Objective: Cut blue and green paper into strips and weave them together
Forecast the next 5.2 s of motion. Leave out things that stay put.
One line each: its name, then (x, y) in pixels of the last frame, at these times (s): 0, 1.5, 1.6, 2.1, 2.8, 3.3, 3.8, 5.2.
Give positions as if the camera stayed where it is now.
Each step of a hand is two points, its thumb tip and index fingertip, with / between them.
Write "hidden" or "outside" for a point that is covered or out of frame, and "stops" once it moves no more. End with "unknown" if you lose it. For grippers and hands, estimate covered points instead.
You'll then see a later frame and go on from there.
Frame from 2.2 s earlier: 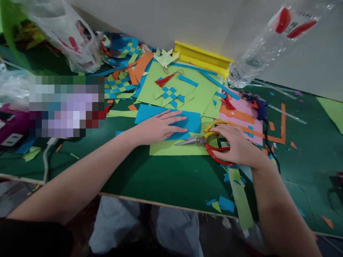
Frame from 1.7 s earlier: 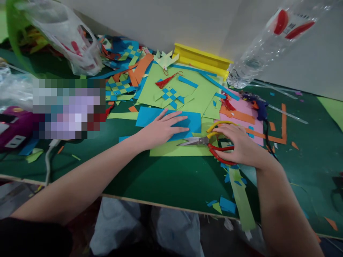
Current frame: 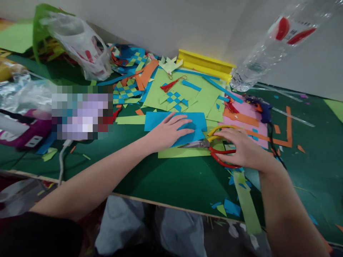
scissors with red and yellow handles: (208, 143) (201, 147) (201, 148) (206, 145) (204, 146) (199, 146) (194, 147) (183, 160)
right hand: (215, 153)/(212, 136) (207, 156)/(202, 141) (208, 156)/(202, 141) (212, 154)/(209, 138) (211, 154)/(207, 138) (205, 154)/(202, 139) (201, 156)/(197, 140) (192, 167)/(187, 150)

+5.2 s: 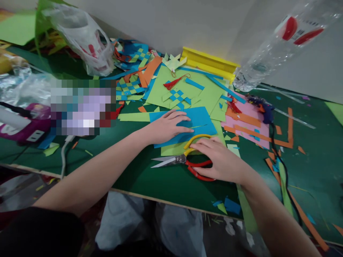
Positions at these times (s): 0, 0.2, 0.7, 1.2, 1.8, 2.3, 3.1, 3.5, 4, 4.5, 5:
scissors with red and yellow handles: (185, 158) (204, 150) (232, 122) (231, 123) (234, 123) stops
left hand: (178, 129)/(192, 130) (180, 126)/(188, 121) (181, 141)/(183, 128) (179, 136)/(181, 131) (177, 138)/(180, 133) (181, 140)/(181, 132) (173, 124)/(174, 125) (172, 125)/(171, 128) (171, 128)/(170, 132) (170, 123)/(174, 124) (168, 119)/(172, 119)
right hand: (194, 165)/(189, 149) (212, 158)/(207, 140) (230, 130)/(240, 119) (230, 131)/(239, 122) (194, 141)/(191, 129) (191, 138)/(186, 136) (199, 131)/(197, 128) (202, 133)/(196, 131) (202, 137)/(198, 139) (209, 129)/(204, 127) (201, 136)/(199, 124)

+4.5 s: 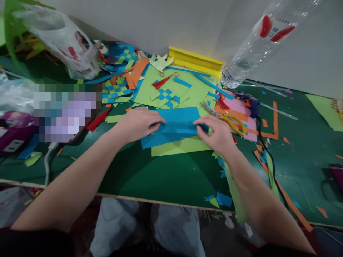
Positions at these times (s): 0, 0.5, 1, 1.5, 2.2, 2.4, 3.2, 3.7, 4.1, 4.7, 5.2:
long narrow blue paper strip: (173, 128) (171, 127) (172, 131) (170, 128) (171, 130) (171, 130) (172, 131) (172, 131) (176, 131) (176, 126) (187, 118)
left hand: (159, 123)/(163, 124) (157, 119)/(161, 119) (174, 132)/(177, 125) (170, 125)/(170, 128) (174, 130)/(171, 132) (174, 131)/(170, 132) (174, 132)/(168, 133) (174, 132)/(168, 132) (177, 133)/(174, 133) (170, 127)/(166, 128) (166, 123)/(162, 123)
right hand: (198, 127)/(193, 125) (190, 134)/(187, 122) (187, 135)/(182, 130) (186, 134)/(185, 132) (184, 135)/(184, 133) (184, 135)/(185, 135) (185, 134)/(185, 134) (185, 133)/(185, 134) (186, 135)/(184, 137) (194, 127)/(195, 126) (211, 116)/(215, 114)

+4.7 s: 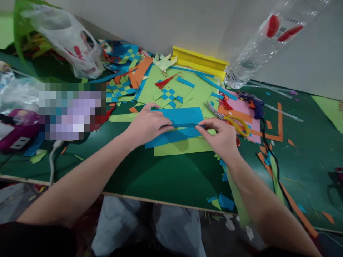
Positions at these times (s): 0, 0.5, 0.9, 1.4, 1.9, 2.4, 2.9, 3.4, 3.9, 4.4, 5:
long narrow blue paper strip: (180, 126) (191, 119) (216, 117) (222, 130) (225, 135) (225, 135) (223, 131) (218, 129) (221, 131) (217, 128) (213, 126)
left hand: (173, 127)/(169, 128) (169, 123)/(165, 123) (180, 129)/(176, 131) (184, 135)/(179, 132) (183, 134)/(178, 135) (184, 133)/(177, 136) (180, 130)/(177, 137) (182, 130)/(177, 136) (181, 134)/(175, 137) (179, 134)/(176, 135) (177, 132)/(174, 133)
right hand: (197, 127)/(198, 126) (215, 116)/(219, 115) (202, 124)/(204, 118) (188, 132)/(190, 131) (188, 133)/(189, 130) (190, 132)/(190, 130) (189, 131)/(190, 130) (191, 129)/(194, 130) (190, 129)/(193, 128) (191, 129)/(193, 129) (196, 125)/(198, 125)

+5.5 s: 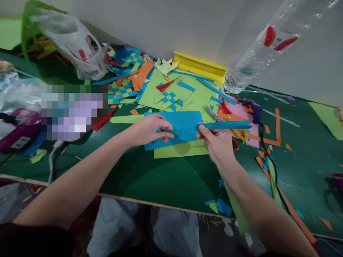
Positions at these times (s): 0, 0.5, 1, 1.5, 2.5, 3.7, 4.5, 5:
long narrow blue paper strip: (206, 127) (206, 127) (198, 124) (187, 117) (166, 103) (172, 105) (175, 135) (166, 138)
left hand: (175, 136)/(168, 139) (174, 138)/(168, 139) (171, 133)/(167, 135) (163, 121)/(158, 123) (156, 97)/(154, 106) (120, 77)/(123, 90) (174, 140)/(173, 132) (175, 134)/(177, 129)
right hand: (199, 126)/(199, 125) (200, 125)/(199, 125) (209, 119)/(208, 121) (218, 115)/(217, 119) (197, 129)/(198, 128) (193, 130)/(192, 135) (206, 121)/(203, 122) (224, 126)/(231, 128)

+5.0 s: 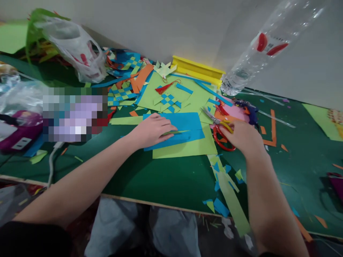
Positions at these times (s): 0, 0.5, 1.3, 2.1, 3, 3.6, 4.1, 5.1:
scissors with red and yellow handles: (220, 124) (220, 124) (220, 118) (206, 136) (205, 138) (203, 139) (201, 139) (197, 135)
long narrow blue paper strip: (165, 139) (165, 140) (175, 135) (173, 137) (172, 138) (171, 137) (171, 138) (169, 136)
left hand: (174, 135)/(176, 131) (173, 134)/(179, 134) (173, 136)/(176, 132) (173, 135)/(178, 132) (169, 134)/(180, 136) (169, 134)/(180, 136) (169, 133)/(180, 136) (169, 132)/(180, 132)
right hand: (221, 128)/(228, 129) (230, 125)/(229, 124) (216, 131)/(226, 117) (212, 145)/(209, 130) (212, 144)/(207, 132) (210, 145)/(206, 133) (208, 146)/(203, 135) (203, 143)/(201, 131)

